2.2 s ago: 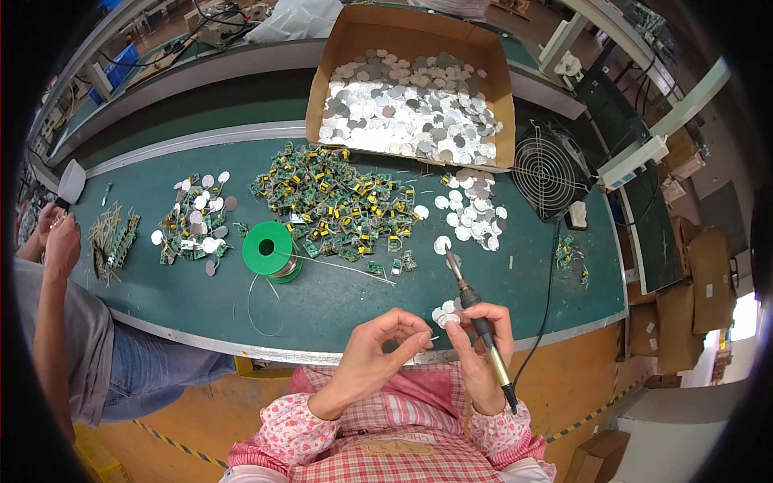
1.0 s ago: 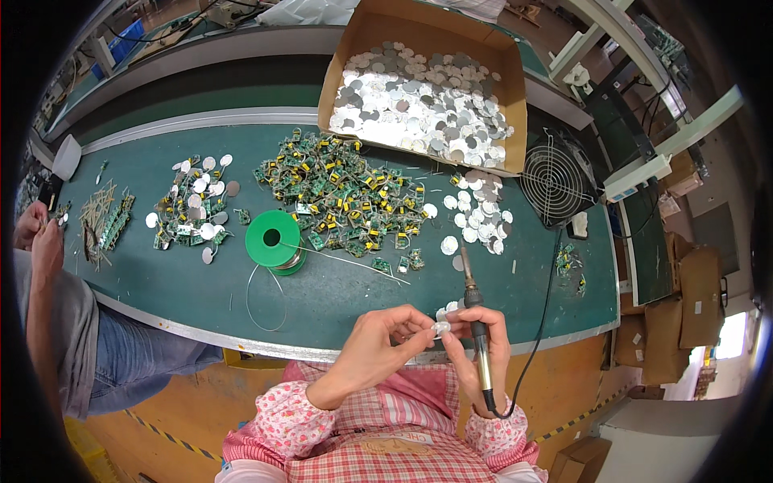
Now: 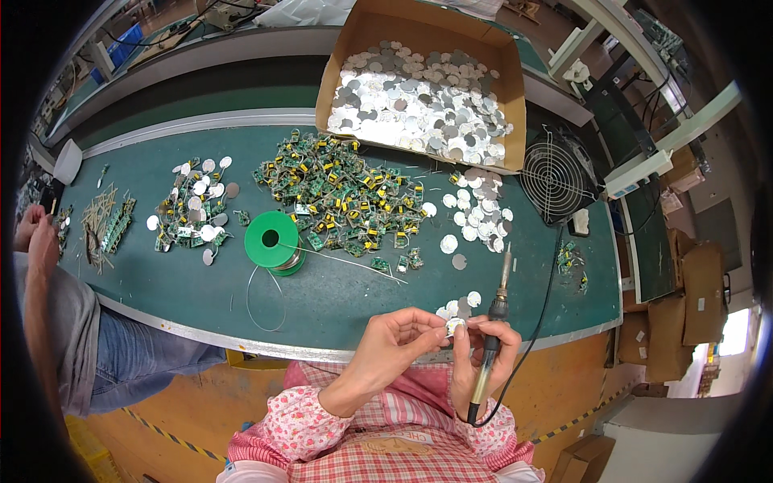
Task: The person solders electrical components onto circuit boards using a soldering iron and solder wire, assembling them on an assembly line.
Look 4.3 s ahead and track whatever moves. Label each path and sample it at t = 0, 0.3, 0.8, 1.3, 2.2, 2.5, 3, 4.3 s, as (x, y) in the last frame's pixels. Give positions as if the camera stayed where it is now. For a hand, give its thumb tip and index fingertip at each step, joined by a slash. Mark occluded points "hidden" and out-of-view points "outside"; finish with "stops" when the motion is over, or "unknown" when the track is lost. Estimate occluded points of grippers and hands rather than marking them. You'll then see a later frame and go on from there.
soldering iron: (493, 336) (492, 336) (500, 331) (483, 358) (500, 334) (474, 313) (472, 317) (463, 313)
white LED disc: (455, 326) (456, 325) (433, 293) (426, 286) (422, 294) (435, 311) (435, 317) (422, 311)
small green circuit board: (411, 333) (411, 332) hidden hidden hidden (393, 319) (395, 329) (386, 320)
left hand: (440, 331)/(444, 324) (441, 328)/(444, 320) (420, 299)/(422, 293) (410, 292)/(414, 286) (405, 297)/(410, 292) (420, 315)/(424, 313) (423, 328)/(417, 330) (413, 322)/(408, 319)
right hand: (457, 329)/(480, 322) (457, 327)/(482, 322) (487, 328)/(502, 309) (481, 355)/(486, 340) (488, 338)/(490, 324) (442, 312)/(462, 292) (441, 316)/(455, 300) (436, 313)/(444, 302)

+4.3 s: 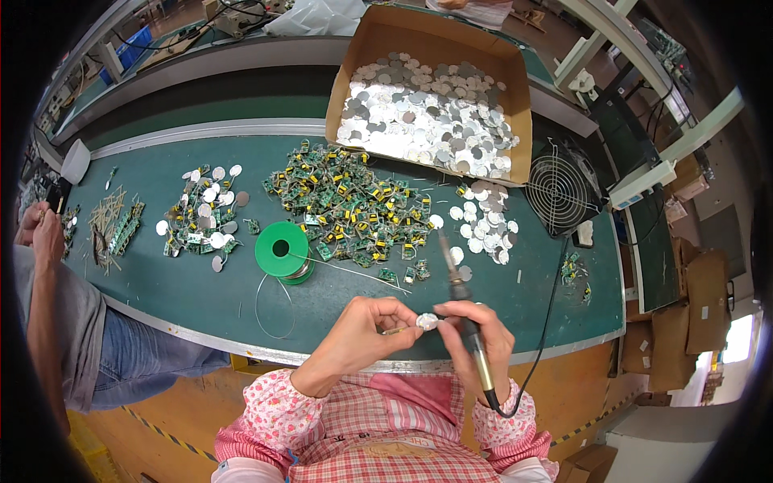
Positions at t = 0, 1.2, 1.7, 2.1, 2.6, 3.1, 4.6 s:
soldering iron: (467, 324) (483, 362) (491, 364) (492, 323) (474, 319) (459, 331) (495, 336)
white LED disc: (428, 321) (413, 287) (412, 294) (205, 224) hidden hidden hidden
small green circuit board: (393, 330) hidden hidden (194, 238) hidden hidden hidden
small green circuit board: (388, 277) (388, 277) (388, 277) (388, 277) (399, 302) (410, 326) (443, 341)
left hand: (418, 331)/(414, 329) (408, 302)/(409, 301) (410, 309)/(411, 309) (209, 246)/(203, 234) (379, 296)/(389, 277) (404, 334)/(408, 315) (179, 185)/(189, 178)
right hand: (441, 323)/(449, 313) (476, 363)/(483, 349) (490, 361)/(491, 349) (475, 302)/(476, 292) (452, 306)/(455, 302) (425, 324)/(439, 310) (465, 329)/(483, 322)

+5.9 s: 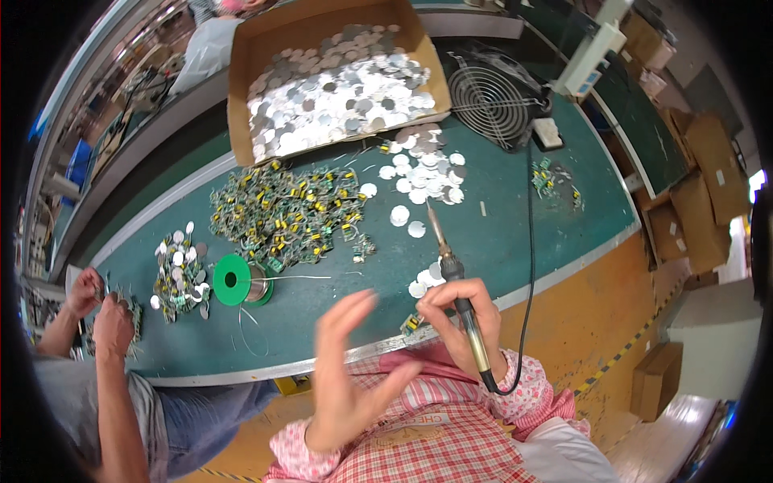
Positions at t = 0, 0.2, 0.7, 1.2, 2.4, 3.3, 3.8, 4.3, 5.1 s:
soldering iron: (461, 299) (450, 317) (443, 289) (428, 292) (440, 292) (423, 337) (443, 320) (420, 286) (423, 294)
small green circuit board: (412, 324) (411, 334) (360, 334) (356, 329) (379, 320) hidden hidden hidden (372, 324)
white LED disc: (418, 290) (418, 290) (418, 289) hidden (405, 298) (372, 275) (372, 280) (394, 297) (399, 304)
left hand: (396, 350)/(369, 303) (410, 338)/(409, 324) (377, 325)/(379, 317) (371, 320)/(374, 314) (390, 306)/(393, 295) (351, 287)/(355, 279) (349, 291)/(356, 283) (380, 311)/(383, 309) (385, 321)/(380, 313)
right hand: (422, 305)/(438, 295) (415, 326)/(426, 317) (428, 294)/(423, 280) (412, 299)/(409, 286) (403, 300)/(409, 287) (414, 335)/(424, 316) (426, 315)/(430, 297) (396, 298)/(404, 272) (398, 304)/(397, 281)

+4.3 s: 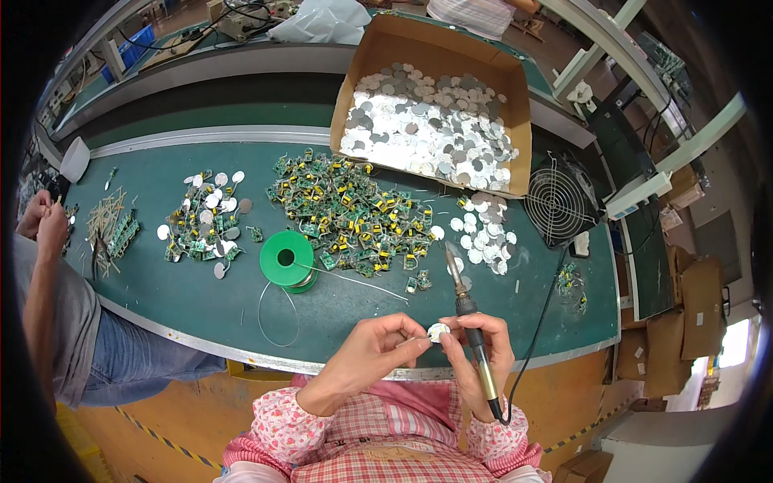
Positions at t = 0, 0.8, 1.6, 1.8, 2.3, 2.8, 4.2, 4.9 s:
soldering iron: (472, 331) (472, 338) (498, 346) (487, 361) (472, 374) (470, 377) (465, 342) (493, 348)
small green circuit board: hidden (404, 348) (395, 322) (389, 314) (383, 312) (382, 315) (205, 284) (205, 284)
white LED disc: (438, 332) (438, 339) (428, 307) (422, 298) (416, 292) (414, 296) (222, 289) (222, 289)
small green circuit board: (412, 285) (412, 285) (412, 285) (412, 285) (412, 285) (412, 285) (400, 315) (452, 339)
left hand: (427, 341)/(425, 339) (425, 350)/(420, 341) (416, 320)/(418, 318) (411, 310)/(415, 309) (403, 306)/(406, 303) (404, 311)/(405, 307) (391, 322)/(392, 310) (418, 336)/(416, 320)
right hand: (446, 334)/(465, 315) (445, 339)/(455, 320) (482, 341)/(491, 329) (485, 364)/(491, 347) (466, 375)/(472, 357) (465, 376)/(470, 360) (441, 334)/(451, 324) (446, 348)/(475, 340)

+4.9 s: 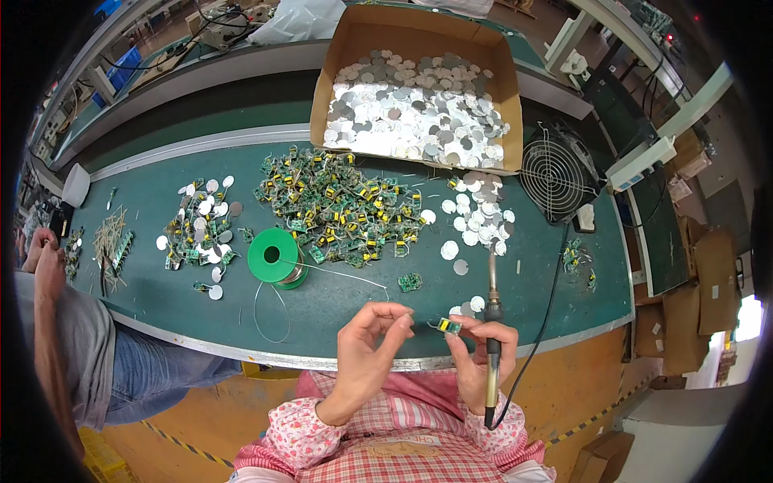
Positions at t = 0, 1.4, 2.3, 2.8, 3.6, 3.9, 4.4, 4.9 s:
soldering iron: (493, 334) (512, 336) (493, 333) (489, 339) (476, 341) (477, 339) (478, 343) (473, 349)
small green circuit board: (448, 326) (491, 316) (462, 315) (455, 316) (442, 328) (442, 327) (443, 329) (436, 337)
short thin lead wire: hidden hidden (445, 318) (440, 319) (430, 321) (431, 320) (433, 323) hidden
left hand: (412, 325)/(409, 309) (426, 198)/(424, 190) (439, 323)/(435, 315) (437, 322)/(434, 315) (430, 333)/(427, 334) (430, 329)/(431, 332) (435, 333)/(437, 340) (432, 342)/(433, 346)
right hand: (444, 336)/(473, 327) (481, 322)/(502, 316) (462, 323)/(478, 314) (456, 324)/(467, 314) (444, 335)/(457, 326) (444, 334)/(457, 327) (445, 339)/(458, 335) (441, 346)/(451, 344)

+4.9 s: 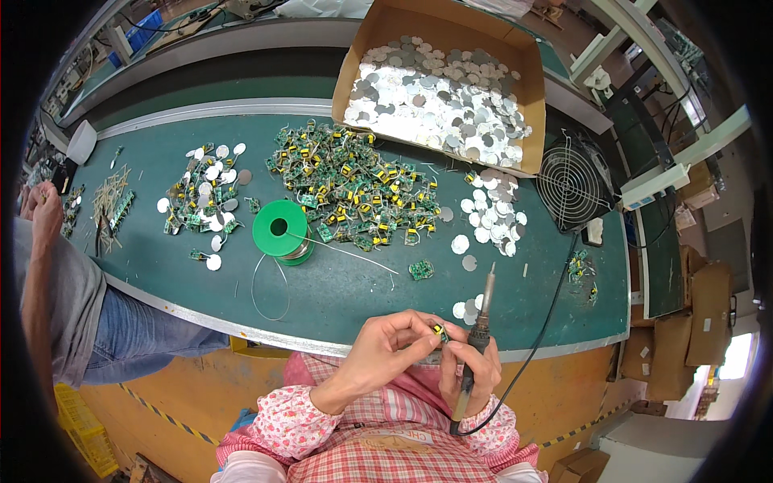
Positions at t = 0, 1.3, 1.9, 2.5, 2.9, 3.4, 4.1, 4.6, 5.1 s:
soldering iron: (475, 348) (460, 347) (493, 348) (463, 354) (462, 352) (477, 357) (482, 360) (471, 366) (452, 325)
small green circuit board: (440, 332) (420, 335) (408, 324) (391, 294) (389, 293) (394, 309) (393, 314) (393, 317) (412, 330)
left hand: (434, 336)/(435, 341) (414, 341)/(413, 346) (404, 335)/(404, 339) (387, 307)/(389, 308) (387, 305)/(386, 306) (390, 320)/(384, 324) (392, 324)/(383, 329) (392, 327)/(382, 331) (409, 341)/(403, 343)
right hand: (441, 342)/(454, 340) (432, 345)/(436, 341) (465, 360)/(485, 338) (450, 353)/(462, 338) (451, 355)/(461, 339) (464, 362)/(471, 348) (472, 365)/(477, 352) (460, 371)/(463, 358) (421, 334)/(438, 312)

